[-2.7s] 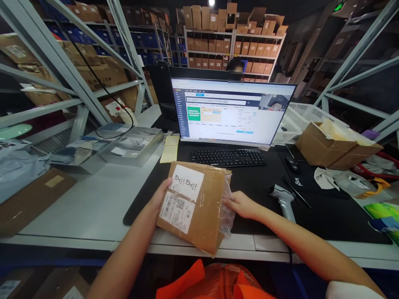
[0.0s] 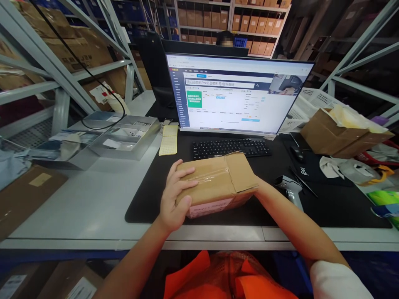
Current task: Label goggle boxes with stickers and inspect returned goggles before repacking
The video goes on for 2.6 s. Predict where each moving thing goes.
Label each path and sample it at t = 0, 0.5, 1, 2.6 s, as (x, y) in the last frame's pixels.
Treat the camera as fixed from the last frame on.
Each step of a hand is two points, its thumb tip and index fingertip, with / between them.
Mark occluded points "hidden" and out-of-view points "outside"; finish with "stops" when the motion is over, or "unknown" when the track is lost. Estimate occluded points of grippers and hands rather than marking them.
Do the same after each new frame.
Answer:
brown cardboard shipping box: (215, 184) (214, 185) (213, 187) (213, 198)
left hand: (189, 194)/(198, 184) (189, 194)/(197, 184) (182, 204)/(183, 169) (180, 164)/(189, 157)

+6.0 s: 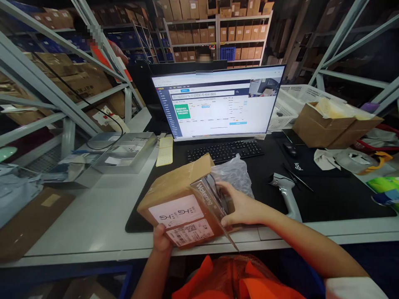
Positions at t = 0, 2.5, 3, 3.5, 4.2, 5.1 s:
brown cardboard shipping box: (184, 206) hidden hidden (81, 201) stops
silver goggle box sleeve: (211, 198) (246, 178) (245, 177) (244, 176) (227, 185) (217, 184)
right hand: (221, 226)/(214, 183) (260, 178)/(258, 169) (271, 191)/(270, 179) (253, 201)/(261, 179) (263, 187)/(258, 170) (252, 183)/(260, 195)

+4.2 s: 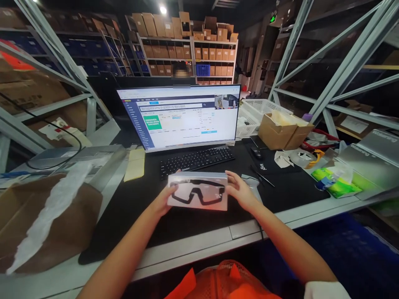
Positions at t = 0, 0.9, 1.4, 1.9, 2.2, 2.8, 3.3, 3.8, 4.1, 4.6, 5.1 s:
silver goggle box sleeve: (198, 191) (189, 192) (183, 190) (173, 196) (161, 199) (164, 190) (153, 183) (136, 183) (127, 195) (121, 201) (123, 183)
silver inner box tray: hidden hidden (223, 188) (209, 197) (195, 201) (193, 202) (193, 198) (202, 200) (193, 205) (207, 197) (206, 196)
black zippered goggle case: hidden hidden (220, 187) hidden hidden hidden (195, 192) (205, 189) (198, 197) (212, 190) (210, 190)
left hand: (176, 185)/(182, 174) (166, 186)/(167, 171) (165, 181)/(167, 174) (142, 209)/(141, 186) (126, 200)/(122, 191) (126, 193)/(118, 181) (115, 180)/(116, 173) (114, 178)/(105, 173) (125, 195)/(116, 185) (105, 194)/(96, 186) (65, 181)/(86, 174)
right hand: (228, 188)/(226, 174) (220, 186)/(227, 196) (217, 199)/(219, 177) (204, 215)/(198, 179) (196, 215)/(190, 182) (192, 212)/(186, 178) (200, 213)/(195, 186) (214, 208)/(208, 183) (207, 213)/(199, 188) (216, 203)/(211, 186) (216, 204)/(212, 186)

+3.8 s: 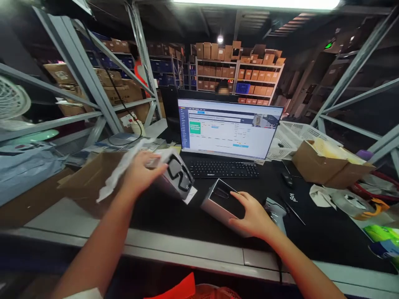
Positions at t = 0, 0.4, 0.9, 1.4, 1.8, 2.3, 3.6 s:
silver goggle box sleeve: (173, 174) (165, 182) (160, 185) (165, 171) (154, 179) (151, 180) (151, 180)
silver inner box tray: (224, 208) (215, 210) (229, 207) (228, 206) (229, 208) (246, 209) (232, 190)
black zippered goggle case: (227, 199) (218, 204) (232, 202) (230, 202) (232, 204) (246, 208) hidden
left hand: (163, 165)/(158, 159) (165, 181)/(161, 171) (154, 175)/(150, 168) (137, 158)/(147, 156) (157, 181)/(149, 177) (233, 210)/(237, 207) unknown
right hand: (232, 221)/(231, 194) (225, 223)/(222, 196) (235, 217)/(233, 198) (235, 218)/(234, 199) (235, 217)/(233, 200) (263, 223)/(263, 203) (245, 209)/(251, 182)

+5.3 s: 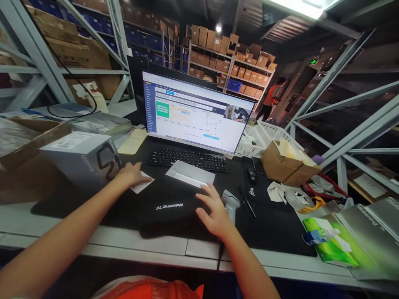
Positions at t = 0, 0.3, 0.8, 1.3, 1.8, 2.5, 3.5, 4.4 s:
black zippered goggle case: (170, 213) (170, 213) (170, 213) (170, 213) (170, 213) (170, 213) (170, 213) (179, 204)
small white card with purple mark: hidden (143, 182) (141, 182) (141, 180) (190, 168) hidden hidden hidden
gray barcode scanner: (231, 204) (231, 204) (231, 204) (231, 204) hidden hidden hidden (236, 214)
right hand: (197, 210)/(194, 197) (200, 207)/(197, 196) (205, 203)/(200, 197) (209, 203)/(204, 198) (214, 197)/(210, 192) (216, 196)/(212, 191) (213, 194)/(211, 190) (234, 223)/(253, 211)

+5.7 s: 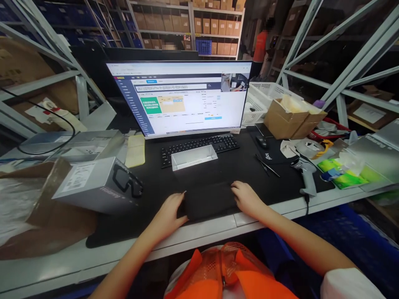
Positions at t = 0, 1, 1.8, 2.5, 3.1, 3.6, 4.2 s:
black zippered goggle case: (209, 200) (206, 201) (208, 198) (201, 203) (206, 204) (209, 200) (214, 205)
light gray drawstring pouch: hidden hidden (213, 193) (200, 204) (196, 202) (260, 151) (248, 153)
left hand: (184, 214)/(185, 193) (217, 200)/(224, 189) (183, 187)/(195, 187) (196, 202)/(203, 196) (203, 207)/(204, 186) (204, 209)/(204, 188) (196, 205)/(208, 200)
right hand: (236, 195)/(230, 193) (204, 203)/(211, 207) (221, 199)/(228, 205) (201, 197)/(206, 199) (204, 199)/(208, 204) (263, 137)/(257, 143) (254, 142)/(250, 141)

